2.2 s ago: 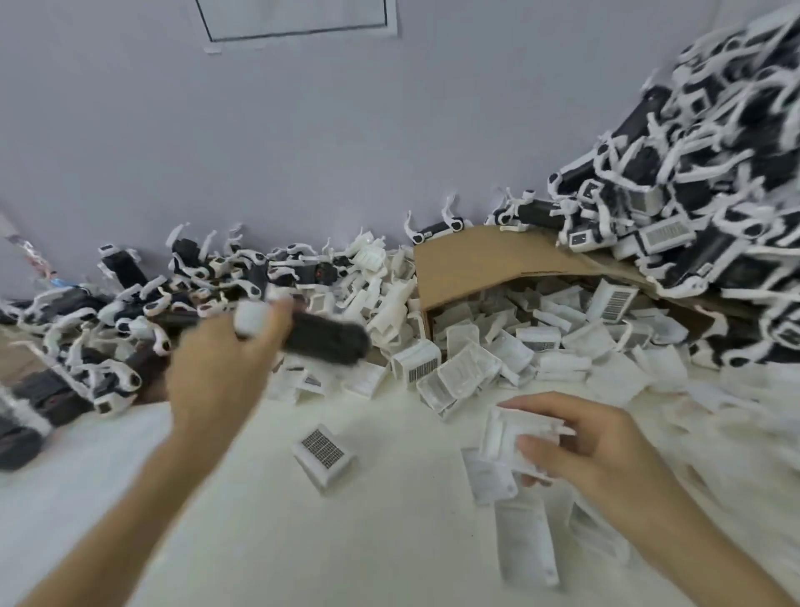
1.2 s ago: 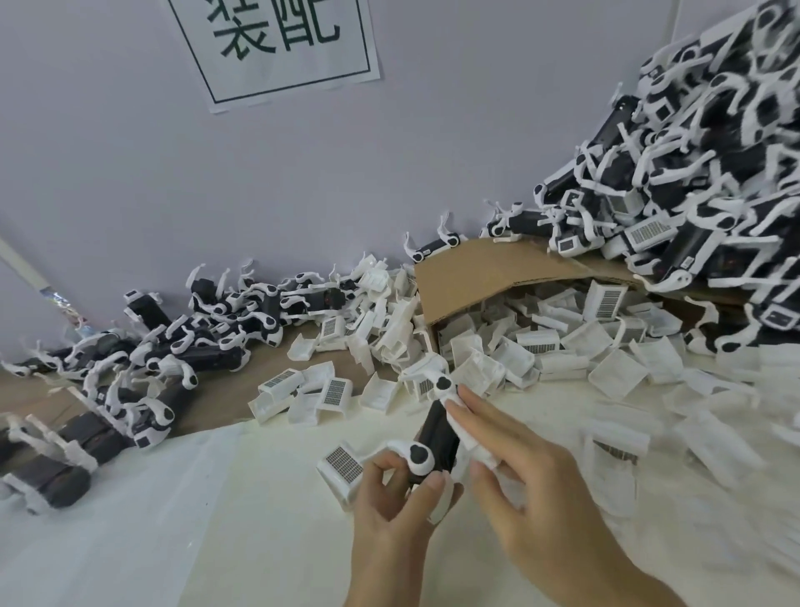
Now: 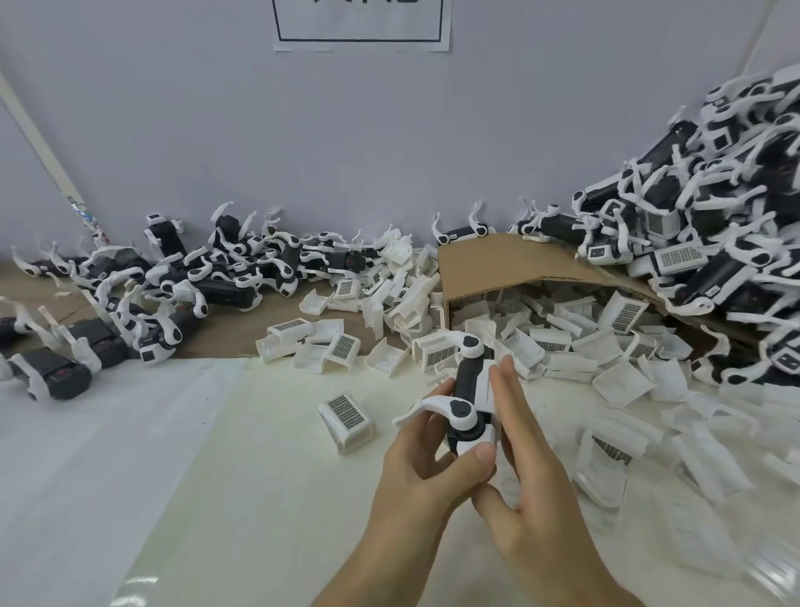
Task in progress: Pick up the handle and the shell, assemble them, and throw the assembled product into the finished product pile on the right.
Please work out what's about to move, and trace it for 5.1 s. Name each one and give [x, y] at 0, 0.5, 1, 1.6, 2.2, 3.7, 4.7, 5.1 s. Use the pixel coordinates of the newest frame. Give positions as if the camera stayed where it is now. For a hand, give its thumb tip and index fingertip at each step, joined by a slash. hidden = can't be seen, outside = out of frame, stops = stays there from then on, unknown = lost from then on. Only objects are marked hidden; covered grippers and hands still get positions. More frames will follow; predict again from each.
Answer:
black handle with white legs: [472, 400] [422, 408] [437, 401] [461, 426] [468, 443] [475, 446] [471, 444] [462, 443]
white shell with grille: [495, 398] [439, 403] [451, 407] [474, 430] [483, 453] [493, 446] [491, 448] [484, 444]
left hand: [502, 453]/[467, 382] [462, 438]/[430, 389] [447, 429]/[439, 379] [480, 459]/[466, 403] [484, 470]/[471, 416] [497, 452]/[482, 424] [448, 412]/[469, 432] [431, 414]/[441, 449]
right hand: [467, 470]/[489, 364] [462, 465]/[443, 426] [474, 437]/[509, 355] [475, 447]/[504, 374] [472, 469]/[482, 404] [474, 457]/[491, 425] [457, 463]/[468, 402] [451, 458]/[468, 404]

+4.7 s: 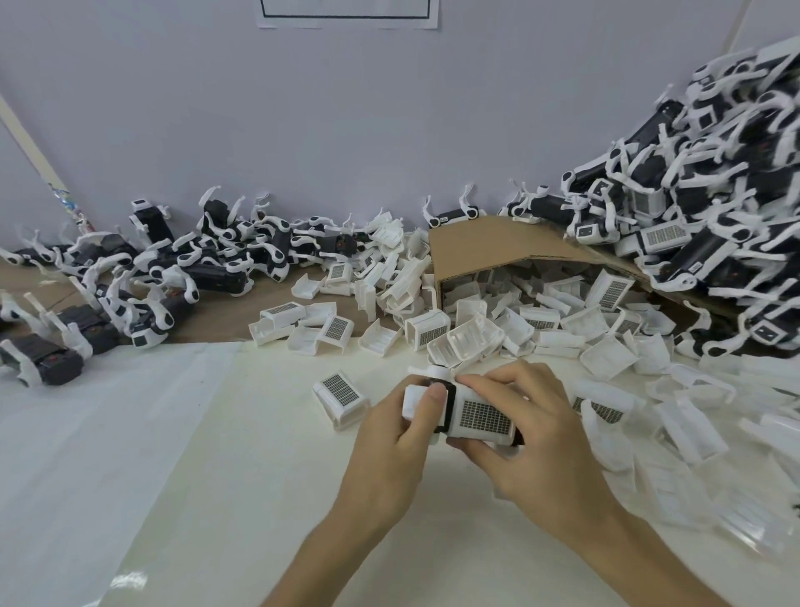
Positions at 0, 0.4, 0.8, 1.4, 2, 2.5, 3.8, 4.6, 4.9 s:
black handle with white legs: [462, 413] [451, 414] [443, 411] [447, 413] [408, 385] [416, 378] [461, 390] stops
white shell with grille: [482, 417] [475, 412] [472, 415] [472, 417] [465, 419] [473, 396] stops
left hand: [440, 382]/[460, 401] [423, 384]/[434, 419] [424, 375]/[425, 417] [444, 400]/[433, 398] [387, 364]/[387, 376] [385, 366]/[407, 377] [465, 415]/[447, 379] [470, 418]/[456, 378] [474, 423]/[455, 380]
right hand: [449, 433]/[460, 375] [444, 428]/[459, 376] [440, 420]/[467, 377] [460, 435]/[463, 385] [468, 405]/[478, 359] [460, 419]/[464, 358] [472, 415]/[498, 322] [468, 415]/[494, 342] [471, 412]/[493, 350]

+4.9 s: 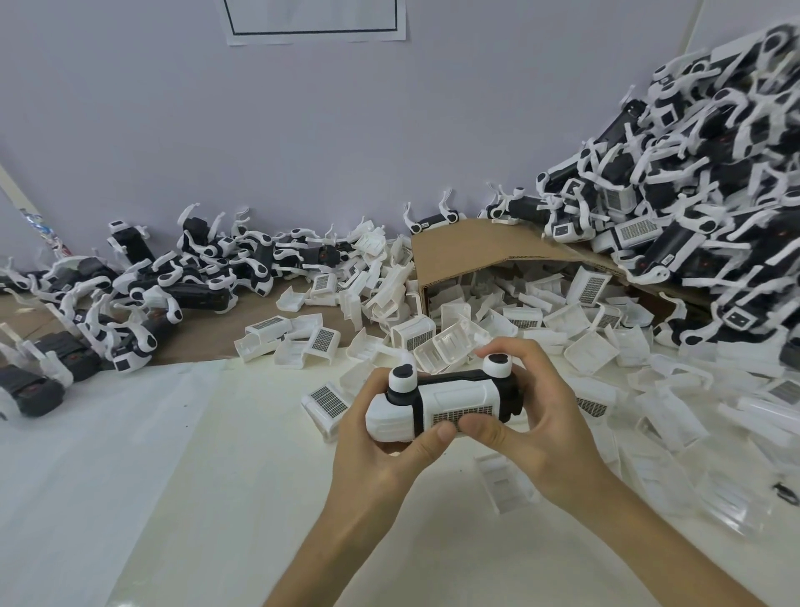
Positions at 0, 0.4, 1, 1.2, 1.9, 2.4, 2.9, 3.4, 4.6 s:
black handle with white legs: [444, 402] [445, 403] [448, 414] [450, 419] [398, 371] [447, 389] [617, 80] outside hidden
white shell with grille: [459, 404] [458, 405] [461, 416] [462, 423] [401, 365] [442, 379] [577, 106] hidden hidden
left hand: [458, 427]/[438, 386] [450, 421]/[435, 383] [457, 420]/[455, 382] [459, 415]/[456, 387] [403, 382]/[416, 383] [394, 372]/[420, 406] [308, 378]/[323, 385] [300, 381]/[321, 390] unknown
right hand: [455, 416]/[475, 353] [451, 420]/[478, 359] [460, 412]/[472, 383] [462, 411]/[478, 394] [462, 409]/[467, 353] [470, 405]/[458, 364] [680, 79]/[610, 130] [478, 396]/[479, 351] unknown

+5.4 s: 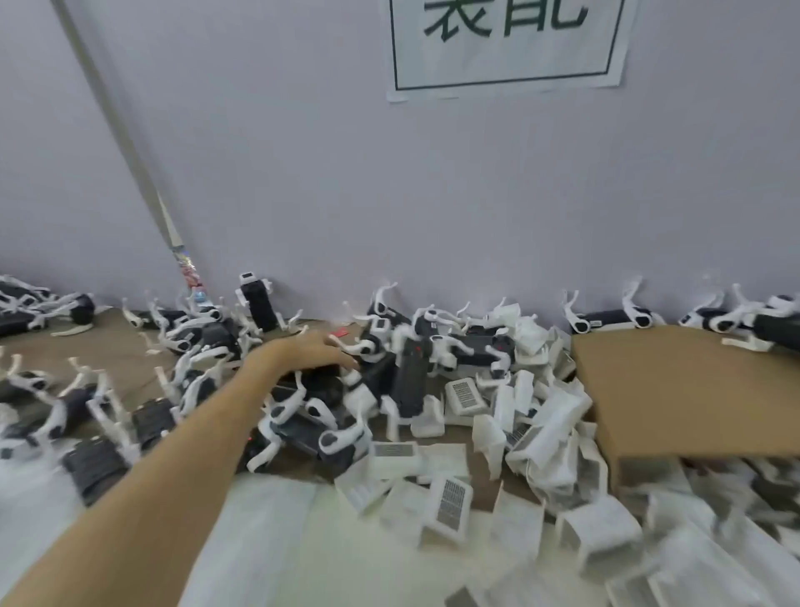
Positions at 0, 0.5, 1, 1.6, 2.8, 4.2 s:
black handle with white legs: hidden [366, 467] [341, 554] stops

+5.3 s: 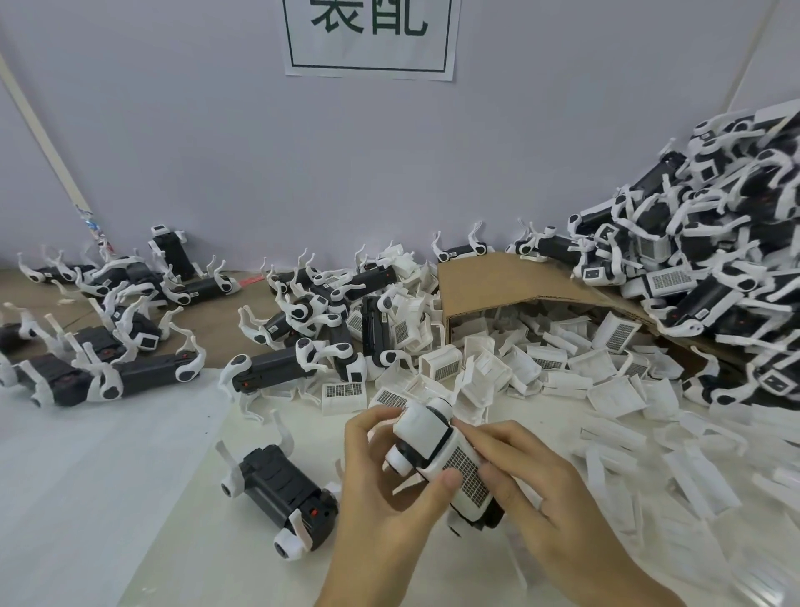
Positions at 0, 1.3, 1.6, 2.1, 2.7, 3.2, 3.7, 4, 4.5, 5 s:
black handle with white legs: [448, 466] [444, 449] [461, 431] outside hidden hidden hidden hidden hidden hidden
white shell with grille: [462, 477] [450, 451] [471, 428] outside hidden hidden hidden hidden hidden hidden
black handle with white legs: [286, 494] [286, 494] [286, 494] [286, 494] [286, 494] [286, 494] [292, 483] [336, 402] [383, 419] [460, 493]
white shell with grille: hidden hidden hidden hidden hidden hidden [515, 489] [514, 486] [513, 446] [508, 429]
left hand: [468, 484]/[419, 419] [450, 468]/[428, 413] [391, 413]/[396, 391] [375, 445]/[400, 434] [401, 427]/[393, 421] [292, 378]/[304, 377] [300, 427]/[273, 445] [324, 378]/[301, 344] [357, 406]/[324, 359] [434, 465]/[422, 414]
right hand: [474, 462]/[452, 413] [490, 493]/[474, 415] [505, 446]/[471, 413] outside/[789, 37] [481, 454]/[471, 409] [500, 441]/[481, 433] [511, 441]/[485, 453] [470, 457]/[474, 434] [527, 422]/[504, 407] [531, 419]/[521, 416]

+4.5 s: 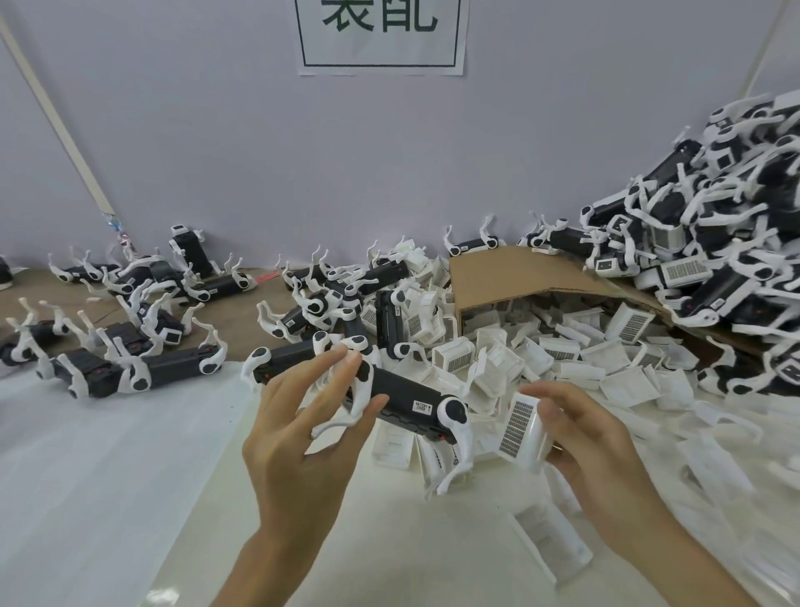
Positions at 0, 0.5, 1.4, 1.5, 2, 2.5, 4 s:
black handle with white legs: [402, 399] [470, 470] [481, 486] [477, 479] [484, 486] [481, 484] [470, 457]
white shell with grille: [525, 432] [520, 415] [486, 443] [497, 428] [489, 446] [490, 452] [478, 472]
left hand: [375, 392]/[343, 347] [449, 448]/[437, 400] [456, 458]/[441, 410] [449, 451]/[440, 406] [451, 445]/[431, 399] [453, 451]/[429, 401] [476, 476]/[460, 415]
right hand: [538, 409]/[516, 394] [542, 405]/[533, 403] [497, 458]/[496, 457] [509, 441]/[498, 421] [489, 491]/[477, 425] [507, 445]/[502, 446] [472, 498]/[469, 435]

